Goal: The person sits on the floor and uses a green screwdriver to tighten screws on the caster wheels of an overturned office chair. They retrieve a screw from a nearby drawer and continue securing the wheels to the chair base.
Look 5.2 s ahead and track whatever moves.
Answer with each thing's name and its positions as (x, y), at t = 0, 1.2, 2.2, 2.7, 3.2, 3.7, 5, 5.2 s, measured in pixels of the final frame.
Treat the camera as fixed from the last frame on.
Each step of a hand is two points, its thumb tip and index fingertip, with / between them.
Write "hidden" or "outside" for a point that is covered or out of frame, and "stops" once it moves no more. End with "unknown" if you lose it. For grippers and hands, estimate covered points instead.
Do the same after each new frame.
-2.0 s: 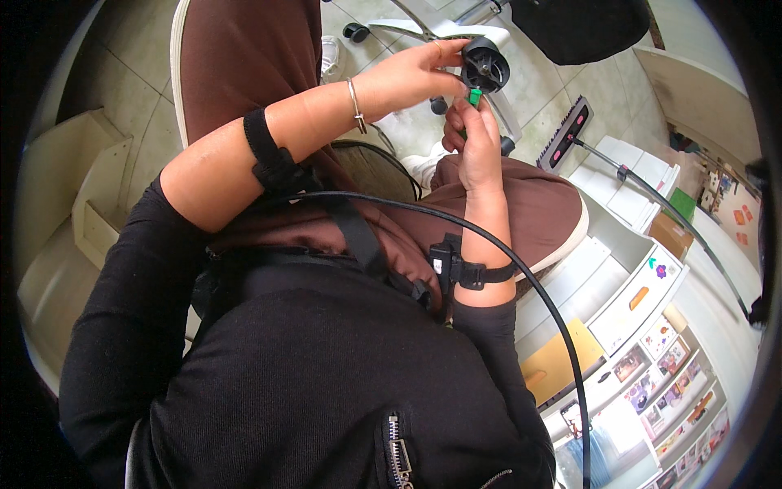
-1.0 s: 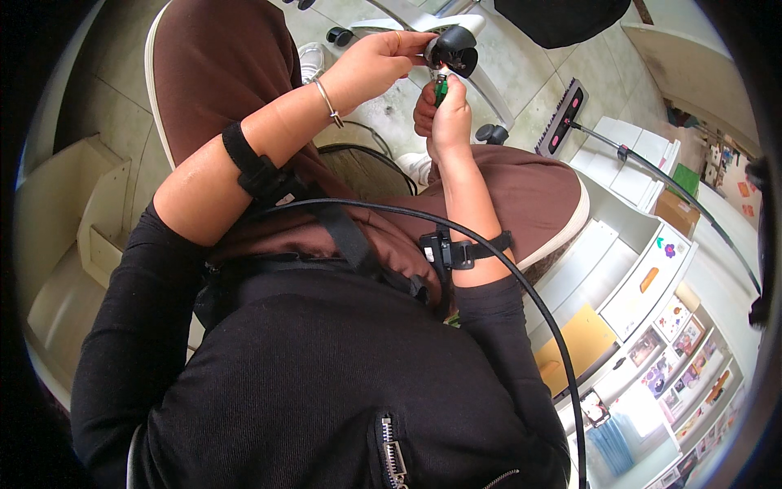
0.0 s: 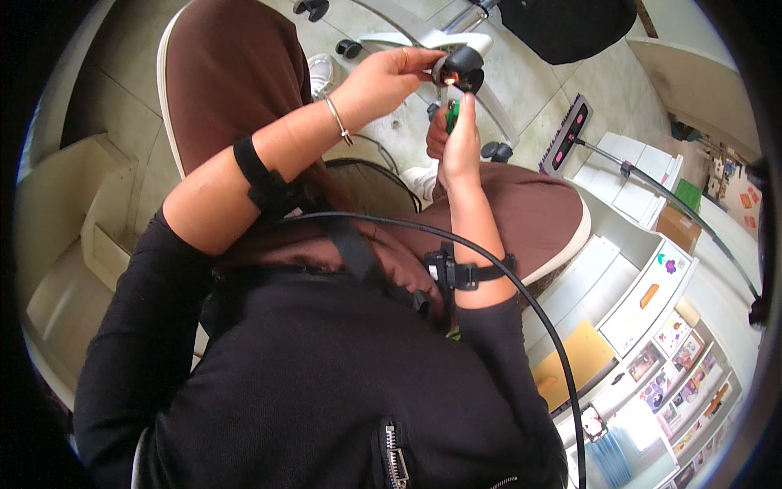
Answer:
green lighter: (452, 115) (501, 132) (502, 110) (495, 113) (498, 104) (492, 101) (506, 110) (503, 117)
black and white office chair: (477, 12) (493, 2) (480, 14) (480, 17) (476, 16) (477, 17) stops
left hand: (417, 83)/(447, 59) (443, 87)/(443, 52) (461, 91)/(452, 81) (457, 85)/(450, 83) (452, 85)/(446, 81) (463, 80)/(455, 79) stops
right hand: (472, 96)/(446, 127) (484, 101)/(480, 91) (484, 92)/(492, 76) (478, 94)/(495, 74) (476, 94)/(491, 74) (473, 97)/(489, 73) (480, 104)/(495, 92) (475, 111)/(481, 108)

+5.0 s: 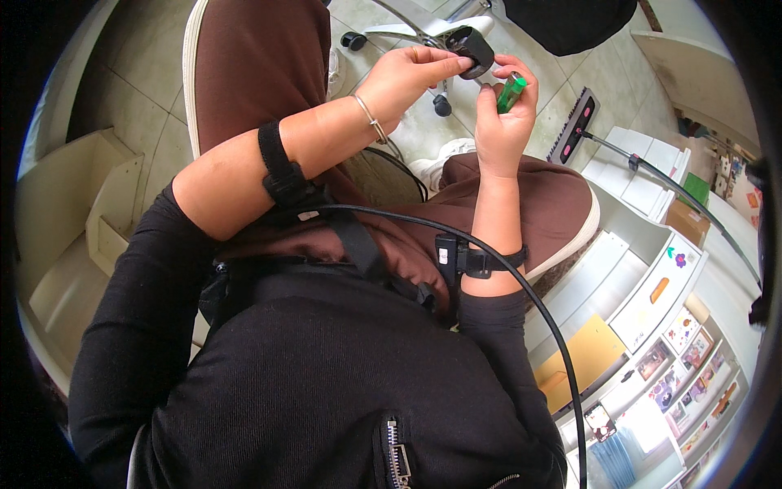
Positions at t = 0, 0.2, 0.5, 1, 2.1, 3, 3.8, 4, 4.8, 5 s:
green lighter: (511, 92) (508, 99) (526, 101) (525, 92) (514, 89) (517, 104) hidden hidden (599, 405) (599, 405)
black and white office chair: (474, 5) (476, 6) (483, 5) (498, 3) outside (516, 8) (515, 8) (514, 14) (507, 1) outside
dark gray caster wheel disc: hidden hidden hidden hidden hidden (624, 371) (624, 371) (626, 372) (656, 252) (626, 204)
left hand: (466, 65)/(462, 66) (466, 62)/(460, 62) (446, 52)/(442, 56) (426, 32)/(440, 43) outside (404, 5)/(412, 0) (424, 41)/(422, 31) (421, 52)/(424, 26) (435, 68)/(440, 47) (442, 75)/(445, 54)
right hand: (484, 87)/(499, 74) (479, 94)/(485, 89) (496, 94)/(500, 89) (504, 81)/(505, 70) (500, 80)/(497, 69) (517, 96)/(520, 85) (606, 379)/(610, 382) (621, 359)/(625, 360) (649, 256)/(640, 197) (626, 221)/(611, 158)

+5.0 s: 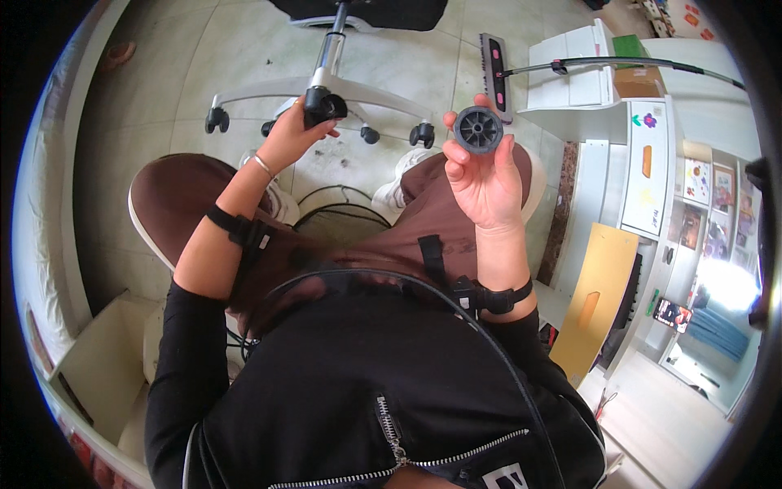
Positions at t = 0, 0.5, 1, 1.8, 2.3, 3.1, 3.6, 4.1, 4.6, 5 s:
black and white office chair: (336, 33) (322, 55) (312, 66) (306, 54) (311, 57) (313, 54) (335, 38) (336, 35) (357, 27) (371, 31)
dark gray caster wheel disc: (478, 130) (373, 124) (348, 112) (344, 113) (348, 110) (349, 108) (350, 112) (337, 117) (451, 88) (481, 109)
left hand: (332, 124)/(326, 105) (336, 125)/(338, 107) (333, 121)/(328, 85) (326, 132)/(329, 91) (326, 129)/(324, 89) (331, 133)/(326, 91) (253, 103)/(231, 83) (229, 108)/(216, 114) (263, 86)/(270, 91) (355, 64)/(388, 81)
right hand: (516, 135)/(473, 96) (373, 143)/(379, 104) (350, 133)/(355, 96) (344, 130)/(349, 94) (344, 132)/(353, 93) (338, 126)/(348, 96) (413, 100)/(425, 94) (417, 126)/(433, 117) (432, 112)/(464, 107) (408, 121)/(418, 99)

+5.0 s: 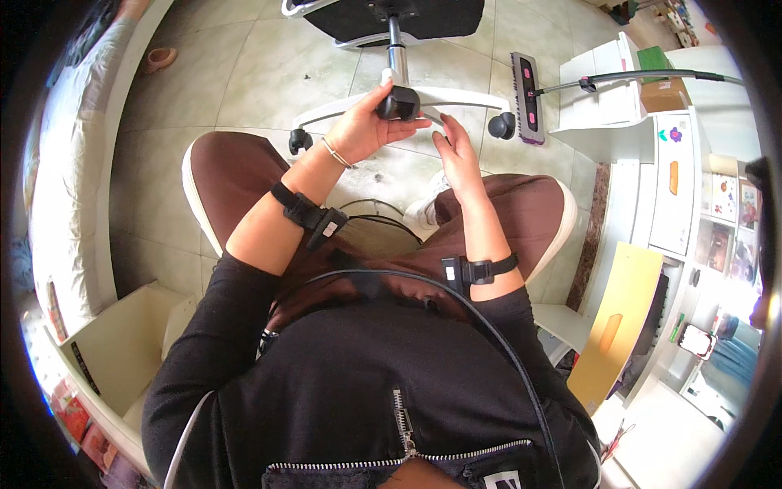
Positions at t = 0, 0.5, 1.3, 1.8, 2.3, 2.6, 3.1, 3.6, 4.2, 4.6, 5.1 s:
black and white office chair: (396, 49) (405, 53) (405, 60) (404, 79) (395, 87) (394, 79) stops
left hand: (382, 81)/(414, 97) (410, 84)/(438, 102) (399, 92)/(419, 109) (419, 93)/(420, 130) (405, 97)/(411, 130) (416, 128)/(409, 99) (418, 117)/(411, 103) (416, 119)/(412, 98) (414, 119)/(406, 97) (404, 117)/(408, 94) (413, 126)/(416, 94)
right hand: (436, 137)/(446, 116) (430, 124)/(438, 93) (407, 116)/(434, 98) (421, 119)/(417, 124) (431, 125)/(428, 124) (433, 129)/(435, 128) (430, 121)/(442, 99) (431, 123)/(441, 102) (423, 132)/(437, 103) (415, 130)/(439, 103) (425, 125)/(437, 118)

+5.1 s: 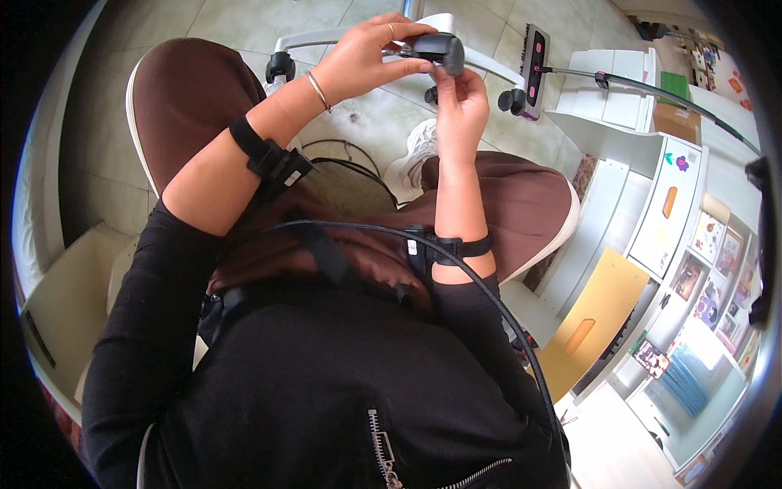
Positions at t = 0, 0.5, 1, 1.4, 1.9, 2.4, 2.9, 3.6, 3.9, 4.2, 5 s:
black and white office chair: (413, 6) (430, 23) (407, 9) (404, 9) (409, 16) (407, 15) (406, 17) (405, 11) stops
left hand: (424, 66)/(435, 31) (432, 71)/(443, 26) (436, 50)/(428, 34) (437, 59)/(429, 41) (431, 56)/(424, 46) (434, 64)/(424, 43) (420, 64)/(420, 47) (422, 62)/(424, 49) (427, 60)/(424, 53) (429, 66)/(427, 36) (422, 58)/(421, 57)
right hand: (436, 69)/(449, 64) (456, 68)/(445, 61) (453, 70)/(450, 56) (459, 69)/(449, 62) (440, 64)/(434, 64) (447, 66)/(439, 60) (446, 72)/(441, 67) (442, 64)/(437, 60) (444, 65)/(438, 63) (441, 68)/(440, 68) (451, 74)/(457, 79)

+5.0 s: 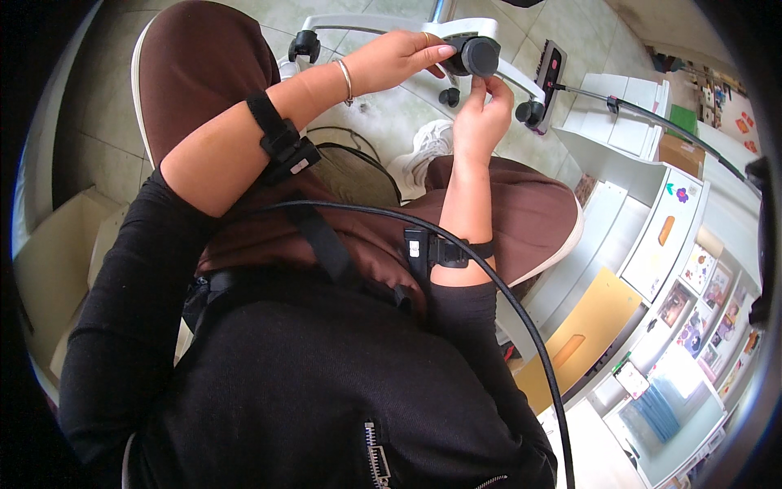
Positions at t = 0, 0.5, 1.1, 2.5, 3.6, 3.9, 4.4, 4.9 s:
green lighter: (621, 364) (621, 364) (621, 364) (445, 124) (432, 96) (430, 101) (433, 97) (436, 92)
black and white office chair: (445, 7) (453, 2) outside outside outside stops
left hand: (454, 56)/(450, 56) (443, 63)/(466, 34) (414, 45)/(431, 18) (453, 64)/(482, 34) (434, 48)/(455, 25) (433, 64)/(454, 32) (430, 62)/(454, 28) (429, 58)/(452, 27)
right hand: (477, 77)/(481, 83) (467, 98)/(476, 92) (636, 303)/(654, 301) (471, 102)/(434, 114) (460, 80)/(423, 95) (457, 80)/(420, 95) (443, 80)/(436, 82) (458, 78)/(425, 102)

